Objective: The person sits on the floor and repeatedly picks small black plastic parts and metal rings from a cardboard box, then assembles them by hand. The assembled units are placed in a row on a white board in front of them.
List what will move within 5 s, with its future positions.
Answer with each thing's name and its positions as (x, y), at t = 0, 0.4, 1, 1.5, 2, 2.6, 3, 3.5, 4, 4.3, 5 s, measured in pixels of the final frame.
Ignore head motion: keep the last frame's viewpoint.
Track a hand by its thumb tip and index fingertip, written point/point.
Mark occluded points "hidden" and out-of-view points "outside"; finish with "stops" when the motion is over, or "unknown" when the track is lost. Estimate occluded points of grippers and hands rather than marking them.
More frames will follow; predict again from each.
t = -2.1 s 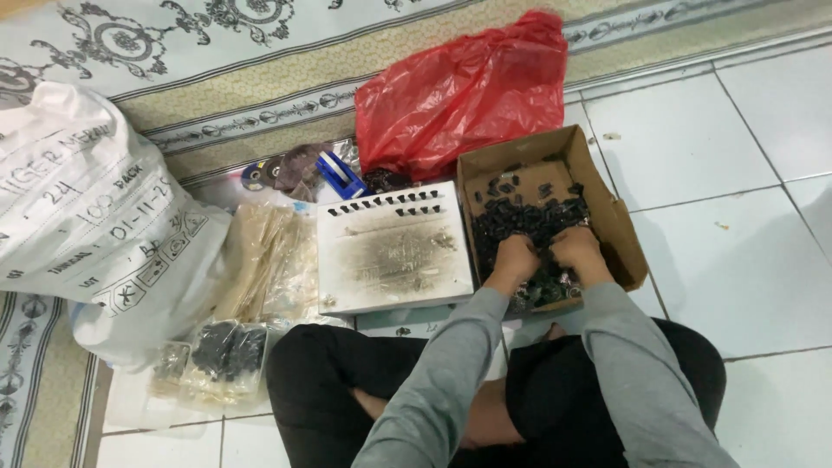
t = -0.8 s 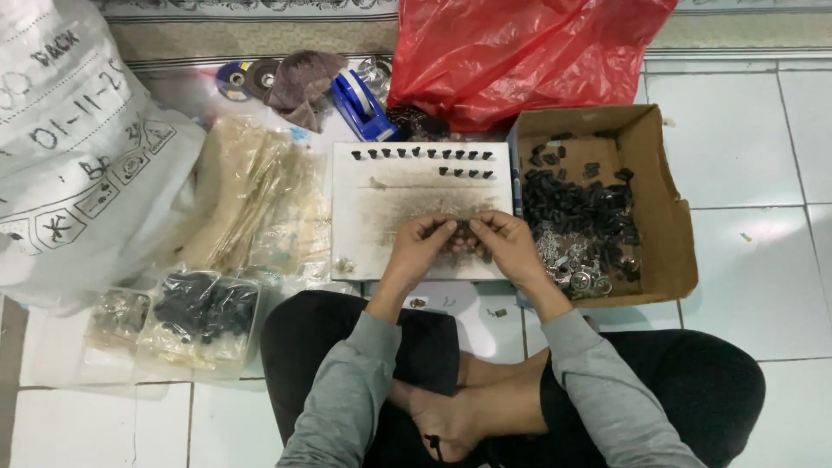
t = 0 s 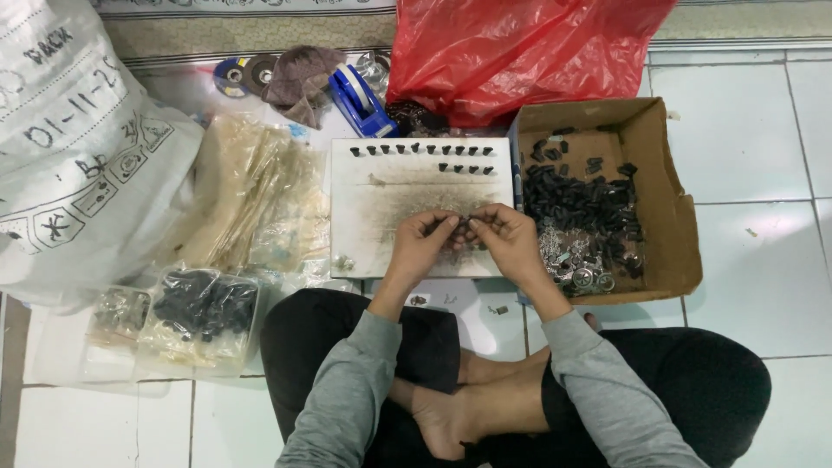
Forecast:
small black plastic clip: (464, 222) (464, 224) (465, 226) (464, 229) (466, 218) (437, 169) (430, 165) stops
left hand: (459, 219)/(464, 216) (459, 221)/(466, 220) (460, 224)/(460, 216) (460, 228)/(463, 223) (464, 223)/(468, 216) (434, 213)/(417, 179) (434, 217)/(413, 176) (436, 215)/(416, 174) (436, 211)/(415, 170) (460, 223)/(463, 208) (564, 230)/(563, 230)
right hand: (473, 222)/(470, 213) (470, 227)/(467, 219) (469, 225)/(467, 218) (472, 229)/(466, 220) (468, 221)/(468, 209) (442, 171)/(437, 166) (430, 163)/(417, 145) (431, 168)/(415, 148) (447, 167)/(439, 150) (550, 199)/(550, 182) (582, 237)/(576, 222)

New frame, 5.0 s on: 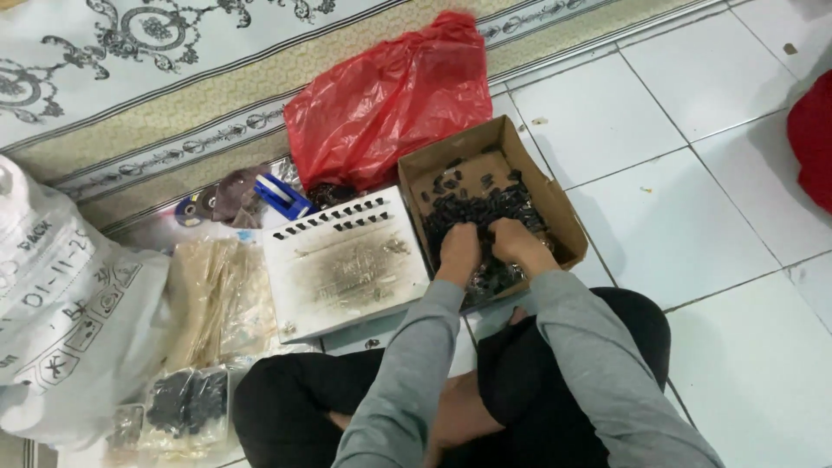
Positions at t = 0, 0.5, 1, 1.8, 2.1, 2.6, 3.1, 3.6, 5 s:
small black plastic clip: hidden hidden hidden hidden hidden hidden hidden (461, 228) (382, 273)
left hand: (469, 242)/(470, 242) (483, 240)/(481, 230) (492, 237)/(486, 238) (469, 238)/(468, 234) (466, 235)/(463, 227) (462, 235)/(462, 225) (457, 230)/(457, 221) (454, 231)/(459, 220) (378, 278)/(377, 271)
right hand: (496, 243)/(491, 232) (495, 240)/(490, 234) (492, 235)/(491, 235) (510, 238)/(507, 238) (496, 248)/(488, 241) (481, 247)/(481, 249) (459, 252)/(463, 260) (474, 243)/(474, 242) (387, 270)/(386, 264)

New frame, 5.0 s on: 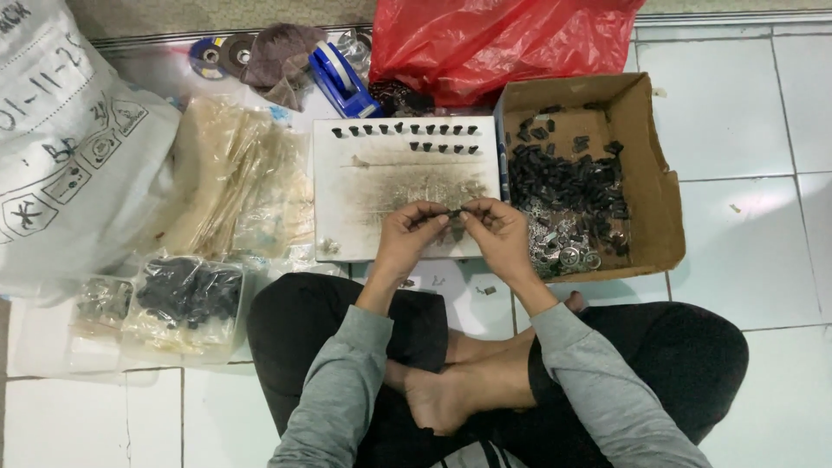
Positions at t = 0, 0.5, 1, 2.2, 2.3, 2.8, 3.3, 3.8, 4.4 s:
small black plastic clip: (454, 213) (455, 216) (454, 221) (458, 221) (458, 217) (459, 216) (466, 209) (411, 149) (405, 144)
left hand: (447, 218)/(446, 209) (451, 219)/(448, 211) (451, 224)/(452, 219) (456, 222)/(460, 217) (456, 221)/(459, 215) (454, 217)/(459, 213) (460, 215)/(465, 205) (405, 198)/(387, 161) (410, 191)/(393, 153)
right hand: (462, 213)/(463, 206) (462, 216)/(464, 209) (461, 223)/(456, 219) (463, 224)/(460, 220) (464, 223)/(462, 215) (463, 221)/(461, 212) (468, 215)/(471, 204) (412, 151)/(397, 137) (406, 150)/(388, 132)

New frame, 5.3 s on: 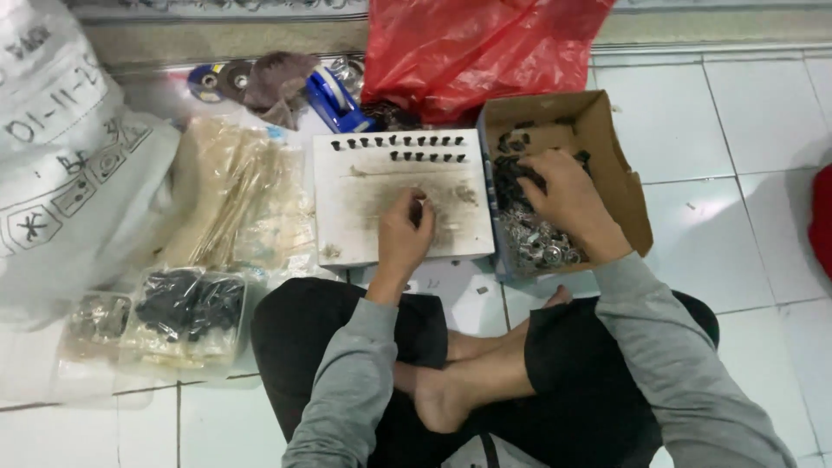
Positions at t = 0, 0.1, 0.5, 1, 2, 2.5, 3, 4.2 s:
small black plastic clip: hidden hidden hidden hidden hidden hidden (477, 217) (454, 214)
left hand: (428, 204)/(427, 199) (452, 221)/(452, 213) (530, 223)/(531, 219) (527, 205)/(527, 203) (540, 207)/(537, 204) (541, 218)/(540, 210) (479, 224)/(477, 215) (451, 214)/(452, 204)
right hand: (521, 182)/(520, 167) (562, 200)/(562, 185) (550, 228)/(540, 214) (562, 215)/(552, 200) (551, 209)/(547, 206) (568, 212)/(564, 219) (565, 195)/(563, 182) (462, 217)/(463, 200)

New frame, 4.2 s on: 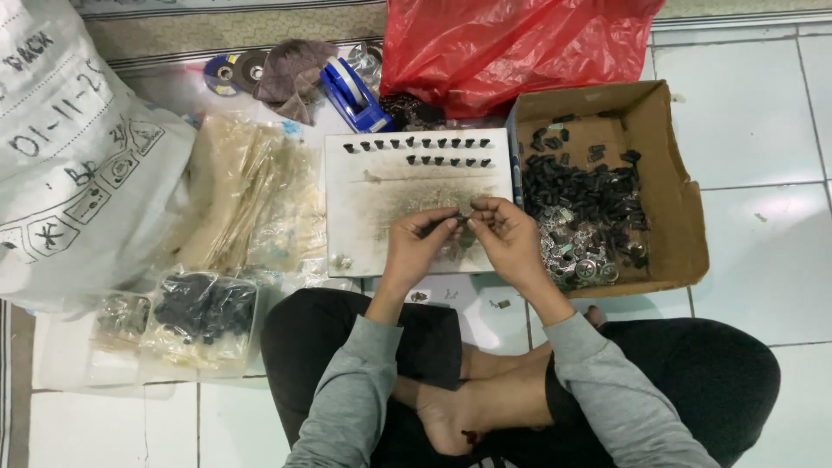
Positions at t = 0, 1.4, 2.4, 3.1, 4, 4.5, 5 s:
small black plastic clip: (462, 220) (468, 229) (444, 194) (380, 159) hidden hidden hidden
left hand: (457, 220)/(459, 209) (464, 230)/(470, 221) (427, 205)/(427, 182) (391, 196)/(368, 165) (399, 191)/(393, 195) (548, 253)/(554, 243) (547, 230)/(546, 228)
right hand: (471, 222)/(473, 203) (471, 235)/(470, 209) (457, 193)/(456, 182) (393, 157)/(383, 150) (455, 170)/(449, 156) (600, 248)/(600, 236) (578, 242)/(569, 229)

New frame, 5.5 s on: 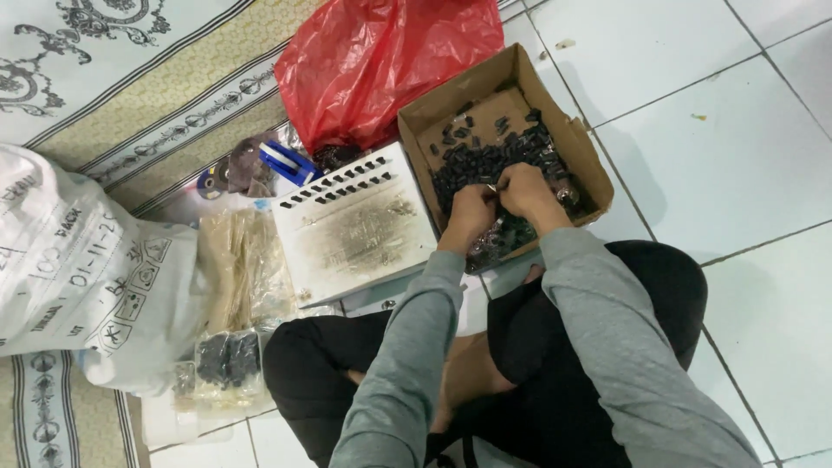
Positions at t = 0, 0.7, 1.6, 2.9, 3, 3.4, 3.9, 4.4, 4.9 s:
small black plastic clip: hidden (501, 175) (364, 224) (367, 234) (367, 234) (367, 228) (368, 234) (367, 227) (309, 205)
left hand: (490, 201)/(497, 195) (475, 190)/(480, 185) (348, 234)/(357, 228) (363, 232)/(368, 227) (363, 236)/(368, 230) (362, 230)/(368, 225) (367, 234)/(372, 228) (359, 231)/(363, 222) (297, 240)/(286, 217)
right hand: (504, 189)/(498, 184) (506, 177)/(503, 172) (365, 224)/(365, 217) (372, 236)/(365, 232) (374, 236)/(368, 232) (371, 232)/(366, 223) (369, 234)/(364, 232) (371, 230)/(369, 220) (315, 203)/(309, 200)

